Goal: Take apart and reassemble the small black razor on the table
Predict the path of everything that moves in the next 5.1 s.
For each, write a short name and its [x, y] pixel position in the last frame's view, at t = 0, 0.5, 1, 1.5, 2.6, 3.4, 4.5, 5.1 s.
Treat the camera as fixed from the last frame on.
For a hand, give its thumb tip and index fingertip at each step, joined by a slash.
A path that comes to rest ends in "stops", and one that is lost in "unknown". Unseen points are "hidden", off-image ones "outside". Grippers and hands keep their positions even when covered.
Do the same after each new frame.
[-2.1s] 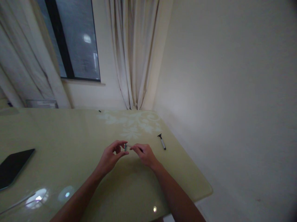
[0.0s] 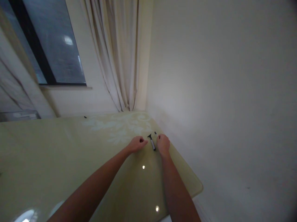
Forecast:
black and silver razor handle: [152, 144] [152, 144] [152, 144] [152, 144] [152, 144] [152, 144] [151, 139] [148, 138]
razor blade cartridge: [132, 147] [142, 145] [142, 139] [141, 138] [145, 141] [144, 144] [144, 143] [109, 153]
razor blade cartridge: [149, 135] [149, 135] [149, 135] [149, 135] [149, 135] [149, 135] [149, 136] [142, 135]
left hand: [147, 142]/[143, 144] [144, 149]/[144, 142] [143, 137]/[143, 141] [140, 138]/[141, 139] [146, 144]/[146, 138] [145, 147]/[143, 140] [146, 146]/[145, 141] [113, 154]/[112, 150]
right hand: [160, 137]/[158, 139] [157, 136]/[157, 137] [145, 138]/[142, 136] [141, 139]/[139, 137] [156, 136]/[155, 136] [160, 138]/[158, 137] [154, 138]/[153, 137] [147, 140]/[146, 138]

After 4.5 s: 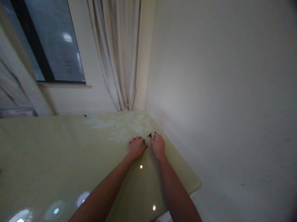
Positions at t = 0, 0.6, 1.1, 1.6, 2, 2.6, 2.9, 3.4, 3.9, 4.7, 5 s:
black and silver razor handle: [151, 138] [148, 137] [121, 142] [120, 147] [120, 145] [95, 151] [96, 153] [93, 152] stops
razor blade cartridge: [144, 142] [110, 151] [106, 148] [96, 152] [91, 151] [87, 155] [93, 151] [92, 150] [90, 151] stops
razor blade cartridge: [149, 135] [143, 134] [114, 139] [113, 145] [114, 142] [94, 143] [97, 143] [94, 143] stops
thin white brush with dark bristles: [157, 134] [157, 134] [157, 134] [157, 134] [157, 134] [157, 134] [157, 134] [157, 134] [139, 140] [104, 153] [104, 153]
left hand: [146, 145]/[145, 141] [114, 152]/[113, 149] [110, 150]/[109, 143] [98, 154]/[102, 148] [92, 152]/[93, 149] [87, 158]/[90, 152] [93, 153]/[94, 150] [93, 151]/[94, 148] [102, 153]/[99, 159] [93, 149]/[91, 152] [93, 147]/[90, 151]
right hand: [154, 137]/[153, 137] [147, 139]/[146, 137] [119, 142]/[118, 142] [118, 146]/[116, 148] [120, 145]/[117, 146] [103, 145]/[103, 145] [105, 145]/[105, 145] [144, 134]/[144, 134] [144, 140]/[142, 141] [109, 149]/[112, 145] [110, 148]/[112, 145]

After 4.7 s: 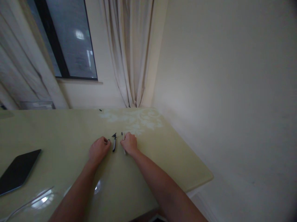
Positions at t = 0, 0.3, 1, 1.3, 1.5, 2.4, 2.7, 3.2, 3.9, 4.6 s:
black and silver razor handle: [115, 143] [115, 143] [115, 143] [115, 143] [115, 143] [115, 143] [115, 143] [115, 143] [115, 141] [123, 141]
razor blade cartridge: [114, 134] [114, 134] [114, 134] [114, 134] [114, 134] [114, 134] [114, 134] [114, 134] [113, 134] [122, 131]
thin white brush with dark bristles: [124, 143] [123, 143] [122, 143] [122, 143] [122, 144] [122, 141] [122, 142] [133, 139] [164, 133] [166, 132]
left hand: [109, 140]/[107, 143] [109, 139]/[106, 142] [116, 143]/[112, 147] [116, 142]/[111, 147] [114, 141]/[111, 147] [118, 145]/[119, 146] [122, 145]/[119, 147] [130, 147]/[127, 151] [115, 144]/[111, 149] [122, 144]/[120, 148]
right hand: [123, 141]/[125, 138] [123, 141]/[125, 138] [122, 141]/[125, 139] [120, 140]/[124, 139] [123, 143]/[125, 143] [137, 137]/[141, 145] [145, 136]/[141, 135] [134, 138]/[134, 146] [165, 134]/[165, 135] [164, 131]/[164, 133]

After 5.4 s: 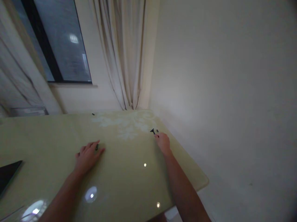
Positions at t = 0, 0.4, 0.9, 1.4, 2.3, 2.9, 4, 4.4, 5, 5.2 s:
razor blade cartridge: [97, 147] [97, 147] [96, 151] [115, 157] [144, 139] [147, 138] stops
left hand: [101, 146]/[98, 142] [100, 147]/[101, 143] [98, 153]/[100, 150] [112, 162]/[116, 157] [145, 141]/[144, 138] [148, 141]/[146, 137] [125, 153]/[129, 151] [123, 155]/[127, 151] [139, 145]/[143, 139] [148, 141]/[147, 136]
right hand: [155, 135]/[156, 137] [155, 137]/[156, 139] [155, 136]/[156, 139] [158, 134]/[159, 136] [155, 135]/[158, 138] [156, 136]/[159, 138] [135, 148]/[137, 151] [135, 148]/[139, 150] [155, 136]/[157, 137] [154, 137]/[156, 138]

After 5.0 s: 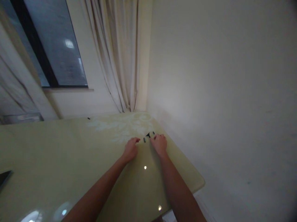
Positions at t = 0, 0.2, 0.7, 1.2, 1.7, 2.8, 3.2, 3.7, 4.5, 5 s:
black and silver razor handle: [150, 138] [150, 138] [148, 137] [110, 149] [102, 151] [100, 151] [100, 151] [103, 148] [122, 156] [123, 160]
razor blade cartridge: [144, 140] [144, 140] [107, 151] [90, 153] [89, 153] [87, 154] stops
razor blade cartridge: [148, 134] [148, 134] [144, 132] [107, 143] [101, 143] [98, 143] [98, 143] [102, 138] [113, 150] [113, 153]
thin white brush with dark bristles: [155, 134] [155, 134] [155, 134] [155, 134] [155, 134] [100, 152] stops
left hand: [136, 147]/[140, 141] [145, 143]/[144, 138] [107, 153]/[108, 149] [92, 153]/[91, 150] [92, 153]/[92, 150] [104, 154]/[99, 160] [103, 155]/[97, 161] [106, 152]/[103, 158] [116, 153]/[119, 145] [113, 156]/[120, 146]
right hand: [152, 138]/[154, 139] [151, 139]/[154, 140] [148, 138]/[149, 139] [112, 149]/[114, 150] [103, 148]/[110, 150] [111, 151]/[114, 144] [129, 149]/[131, 151] [122, 144]/[125, 153] [119, 149]/[117, 160] [118, 154]/[120, 164]

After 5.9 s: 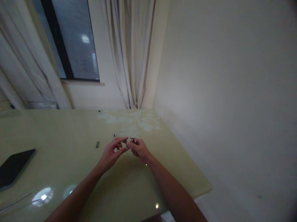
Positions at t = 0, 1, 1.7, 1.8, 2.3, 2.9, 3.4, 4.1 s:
black and silver razor handle: [135, 141] [161, 135] [154, 134] [146, 137] [135, 144] [136, 143] [135, 145] [128, 150]
razor blade cartridge: [97, 144] [97, 144] [102, 143] [102, 144] [119, 141] [126, 146] [122, 143] [121, 145]
razor blade cartridge: [127, 143] [155, 137] stops
left hand: [128, 147]/[128, 138] [121, 148]/[114, 155] [98, 145]/[98, 143] [100, 144]/[100, 142] [119, 140]/[118, 143] [129, 150]/[129, 142] [124, 147]/[125, 140] [120, 151]/[125, 141]
right hand: [127, 142]/[130, 148] [156, 137]/[157, 138] [150, 134]/[150, 137] [142, 136]/[143, 140] [127, 144]/[128, 147] [127, 145]/[129, 148] [132, 139]/[128, 147] [127, 147]/[122, 157]

